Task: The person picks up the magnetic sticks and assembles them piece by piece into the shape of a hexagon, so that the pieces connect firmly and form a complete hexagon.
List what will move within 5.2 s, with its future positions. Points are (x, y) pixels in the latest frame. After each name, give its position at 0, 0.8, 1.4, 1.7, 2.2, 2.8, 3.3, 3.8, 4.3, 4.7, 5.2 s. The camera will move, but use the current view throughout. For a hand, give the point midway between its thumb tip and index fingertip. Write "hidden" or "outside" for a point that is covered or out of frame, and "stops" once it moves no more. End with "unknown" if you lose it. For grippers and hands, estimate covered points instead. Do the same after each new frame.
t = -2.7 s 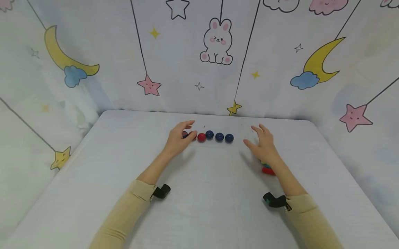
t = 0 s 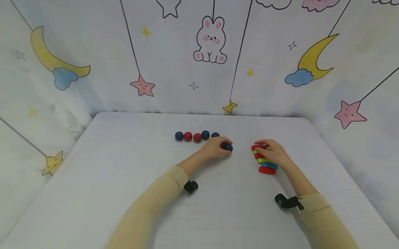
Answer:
blue magnetic ball: (228, 147) (218, 155) (207, 162) (203, 165) (195, 169) (187, 174) stops
red magnetic stick: (258, 147) (257, 147) (251, 147) (246, 148) (238, 150) (226, 157) (212, 167) (201, 172) stops
left hand: (233, 149) (222, 156) (211, 163) (206, 166) (198, 171) (190, 175) stops
right hand: (258, 147) (255, 147) (250, 148) (244, 149) (238, 151) (226, 158) (210, 168) (199, 174) (197, 174) (211, 150) (218, 135)

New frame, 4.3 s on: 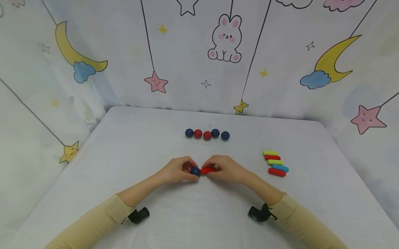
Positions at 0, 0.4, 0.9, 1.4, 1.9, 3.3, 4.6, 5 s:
blue magnetic ball: (225, 136) (225, 136) (225, 136) (226, 135) (222, 149) (220, 166) (217, 166) (216, 166)
yellow magnetic stick: (271, 153) (271, 153) (271, 153) (271, 153) (271, 153) (271, 153) (269, 152) (259, 150)
left hand: (198, 174) (198, 174) (198, 174) (198, 174) (198, 174) (214, 168) stops
right hand: (206, 172) (221, 149) (228, 135) (226, 136) (223, 149) (221, 167) (267, 152) (257, 151)

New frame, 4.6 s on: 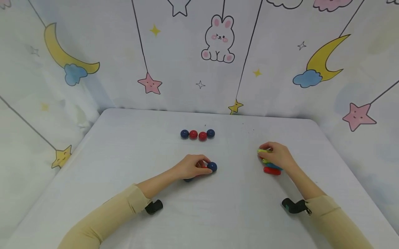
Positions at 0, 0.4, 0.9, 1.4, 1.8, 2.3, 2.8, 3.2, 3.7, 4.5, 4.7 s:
blue magnetic ball: (188, 178) (187, 178) (187, 179) (187, 179) (183, 179) (179, 181) stops
blue magnetic ball: (212, 167) (211, 167) (211, 166) (211, 167) (207, 167) (202, 164) stops
blue magnetic ball: (211, 133) (211, 133) (211, 133) (211, 133) (211, 133) (211, 133) (211, 133) (211, 133) (213, 136) (223, 158) (224, 161)
yellow magnetic stick: (264, 151) (253, 149) (227, 163) (223, 164) (219, 164) (212, 166) stops
right hand: (262, 151) (252, 150) (226, 164) (220, 166) (218, 166) (215, 161) (216, 135) (211, 134) (213, 136) (224, 159) (224, 162)

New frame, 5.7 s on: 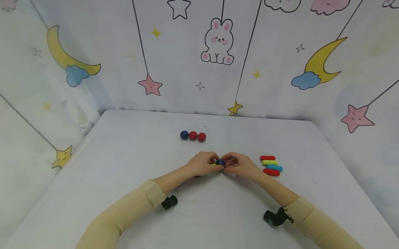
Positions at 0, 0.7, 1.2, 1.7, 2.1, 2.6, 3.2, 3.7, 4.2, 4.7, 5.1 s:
blue magnetic ball: (198, 175) (194, 176) (193, 177) (191, 177) (188, 177) (184, 177) hidden hidden hidden hidden hidden
blue magnetic ball: (221, 164) (217, 164) (217, 164) (214, 164) (212, 165) (207, 164) (203, 164) stops
red magnetic ball: (201, 137) (201, 137) (201, 137) (201, 137) (201, 137) (201, 137) (201, 137) (201, 137) (206, 140) (226, 157) (225, 162)
red magnetic stick: (267, 158) (267, 158) (263, 154) (234, 161) (223, 163) (219, 165) (214, 165) stops
left hand: (223, 165) (219, 166) (219, 166) (216, 166) (213, 167) stops
right hand: (224, 164) (268, 156) (263, 155) (233, 162) (222, 164) (219, 165) (216, 155) (203, 137) (208, 141) (226, 158) (226, 163)

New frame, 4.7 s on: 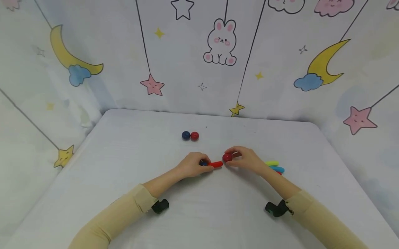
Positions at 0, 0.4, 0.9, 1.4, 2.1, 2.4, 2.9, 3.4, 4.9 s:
blue magnetic ball: hidden hidden hidden hidden hidden hidden hidden (137, 188) (128, 191)
blue magnetic ball: hidden hidden hidden (177, 172) hidden hidden hidden (165, 174) (156, 176)
red magnetic ball: (228, 158) (227, 163) (228, 163) (228, 164) (226, 164) (224, 163) (221, 163) (214, 162) (208, 161)
red magnetic ball: (195, 136) (195, 136) (195, 136) (195, 136) (195, 136) (195, 136) (195, 136) (195, 136) (203, 140)
yellow magnetic stick: (272, 163) (272, 163) (272, 163) (269, 162) (265, 161) (247, 162) (232, 162) (227, 162) (219, 162)
left hand: (213, 168) (213, 168) (224, 165) (228, 165) (227, 165) (225, 165) (221, 165) (223, 164) (216, 165)
right hand: (228, 159) (228, 164) (228, 165) (247, 160) (263, 162) (247, 163) (231, 163) (227, 165) (203, 141)

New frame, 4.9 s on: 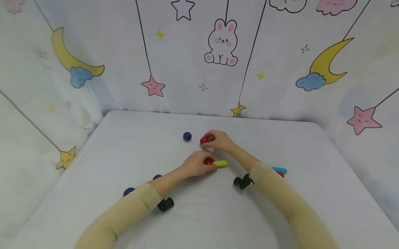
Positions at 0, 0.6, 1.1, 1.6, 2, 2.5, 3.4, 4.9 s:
blue magnetic ball: (129, 192) (129, 192) (129, 192) (136, 190) (141, 188) (146, 177) (178, 191) (190, 195)
blue magnetic ball: (157, 178) (157, 177) (157, 177) (162, 176) (166, 175) (170, 164) (175, 166) (179, 169)
blue magnetic ball: hidden hidden hidden hidden (190, 162) (194, 156) (190, 150) (185, 150)
red magnetic ball: (209, 162) (208, 161) (208, 161) (208, 164) (212, 157) (216, 153) (213, 152) (208, 148)
red magnetic ball: (204, 141) (230, 155) (232, 160) (231, 158) (235, 151) (238, 149) (236, 152) (231, 149)
red magnetic stick: (143, 184) hidden hidden hidden (153, 180) (158, 168) (176, 177) (185, 185)
yellow magnetic stick: hidden hidden hidden hidden (180, 165) (182, 160) (183, 157) (182, 161)
red magnetic stick: hidden hidden hidden (200, 164) (201, 159) (205, 154) (201, 150) (197, 149)
yellow magnetic stick: (220, 163) (220, 162) (220, 162) (219, 162) (224, 154) (228, 151) (224, 153) (218, 150)
left hand: (217, 166) (217, 166) (216, 165) (209, 166) (186, 166) (162, 169) (177, 179) (192, 197)
right hand: (204, 142) (231, 156) (231, 160) (228, 160) (232, 153) (235, 151) (231, 155) (226, 152)

